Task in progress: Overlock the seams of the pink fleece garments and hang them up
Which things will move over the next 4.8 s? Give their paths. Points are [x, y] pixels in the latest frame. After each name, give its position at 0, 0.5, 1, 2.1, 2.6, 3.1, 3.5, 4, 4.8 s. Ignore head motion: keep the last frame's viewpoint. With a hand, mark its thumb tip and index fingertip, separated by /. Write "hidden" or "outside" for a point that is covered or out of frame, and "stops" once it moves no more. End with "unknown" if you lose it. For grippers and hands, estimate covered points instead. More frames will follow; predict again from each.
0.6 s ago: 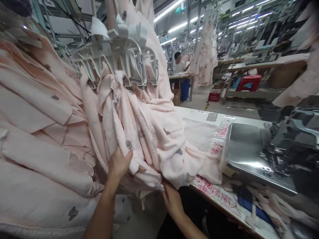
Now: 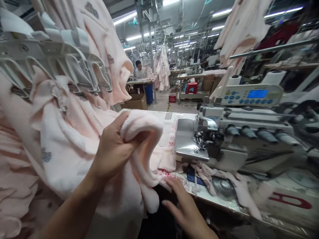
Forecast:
pink fleece garment with bear print: [90, 163] [126, 166] [126, 154] [130, 151] [129, 148] [128, 146] [128, 146] [130, 145] [125, 148]
left hand: [151, 129]/[148, 121] [140, 122]/[142, 122] [201, 151]/[198, 151] [197, 142]/[197, 144] [197, 141]/[197, 144] [197, 140]/[196, 143] [198, 141]/[196, 143] [199, 139]/[196, 141] [195, 169]/[206, 166]
right hand: [165, 198]/[161, 181] [219, 182]/[212, 179] [212, 153]/[205, 151] [213, 146]/[208, 149] [214, 145]/[212, 147] [202, 159]/[200, 165] [210, 162]/[211, 158] [213, 163]/[205, 146] [210, 167]/[207, 174]

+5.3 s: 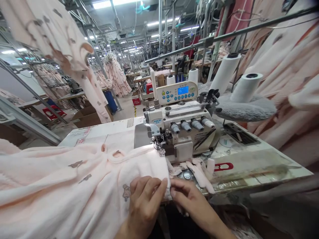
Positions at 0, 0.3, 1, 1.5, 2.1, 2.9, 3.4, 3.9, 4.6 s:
pink fleece garment with bear print: [75, 196] [74, 195] [84, 184] [79, 192] [73, 186] outside [15, 174] stops
left hand: [161, 186]/[168, 179] [162, 184]/[168, 180] [157, 181]/[163, 176] [147, 140]/[146, 140] [141, 122]/[136, 120] [178, 183]/[171, 179] unknown
right hand: [171, 184]/[162, 181] [170, 168]/[162, 166] [172, 177]/[166, 175] [171, 169]/[166, 170] [163, 173]/[159, 173] [181, 167]/[177, 172] unknown

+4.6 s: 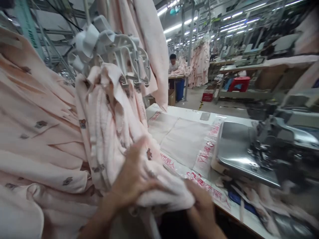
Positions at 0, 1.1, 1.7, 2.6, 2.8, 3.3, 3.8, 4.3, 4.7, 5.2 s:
pink fleece garment with bear print: [125, 153] [163, 145] [171, 147] [169, 148] [169, 148] [168, 149] [170, 149] stops
left hand: [153, 168]/[143, 141] [231, 123]/[231, 119] [258, 157]/[258, 162] [256, 156]/[255, 160] [258, 155]/[253, 155] [258, 153]/[254, 155] [272, 197]/[281, 202] [262, 161]/[263, 165] [256, 158]/[255, 156] [258, 157]/[257, 156]
right hand: [176, 192]/[170, 186] [281, 172]/[274, 172] [288, 167]/[281, 175] [290, 166]/[278, 171] [296, 171]/[286, 167] [262, 178]/[247, 175] [282, 188]/[264, 193] [282, 187]/[275, 175] [284, 187]/[273, 193] [275, 189]/[281, 186]

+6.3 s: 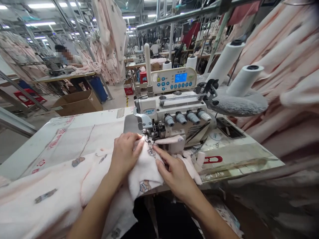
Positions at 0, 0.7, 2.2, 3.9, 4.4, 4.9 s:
pink fleece garment with bear print: [62, 196] [41, 219] [61, 189] outside stops
left hand: [143, 141]/[143, 142] [152, 183]/[159, 171] [134, 116]/[130, 110] unknown
right hand: [158, 162]/[152, 145] [156, 178]/[152, 177] [152, 164]/[148, 162] outside outside outside

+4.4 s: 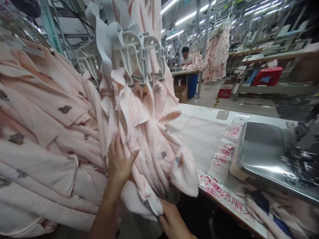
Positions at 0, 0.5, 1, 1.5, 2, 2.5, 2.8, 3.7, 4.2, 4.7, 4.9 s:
pink fleece garment with bear print: [127, 139] [155, 148] [175, 146] [179, 144] [190, 144] [189, 142] [189, 142] [194, 145] stops
left hand: [139, 152]/[124, 135] [211, 151]/[233, 128] [251, 124]/[260, 106] [300, 174]/[296, 175] [296, 165]/[293, 168] [293, 164]/[292, 168] [295, 162]/[292, 166] [299, 163]/[295, 168] [297, 160]/[293, 164] [293, 155]/[290, 159] [292, 153]/[290, 156]
right hand: [158, 210]/[151, 207] [238, 230]/[226, 225] outside outside outside outside outside outside outside/[317, 181] outside outside

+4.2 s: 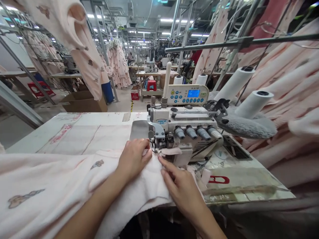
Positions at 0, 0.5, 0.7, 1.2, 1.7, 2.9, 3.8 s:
pink fleece garment with bear print: [62, 189] [62, 188] [61, 188] [54, 195] [47, 202] [38, 202] outside
left hand: [149, 148]/[149, 151] [148, 145]/[148, 148] [147, 144]/[147, 146] [150, 178]/[158, 168] [154, 190]/[162, 185] [144, 145]/[144, 141] [117, 144]/[117, 135]
right hand: [164, 170]/[157, 156] [166, 168]/[158, 156] [167, 168]/[158, 156] [159, 183]/[159, 179] [161, 187]/[162, 200] [167, 182]/[160, 178] [150, 184]/[151, 173]

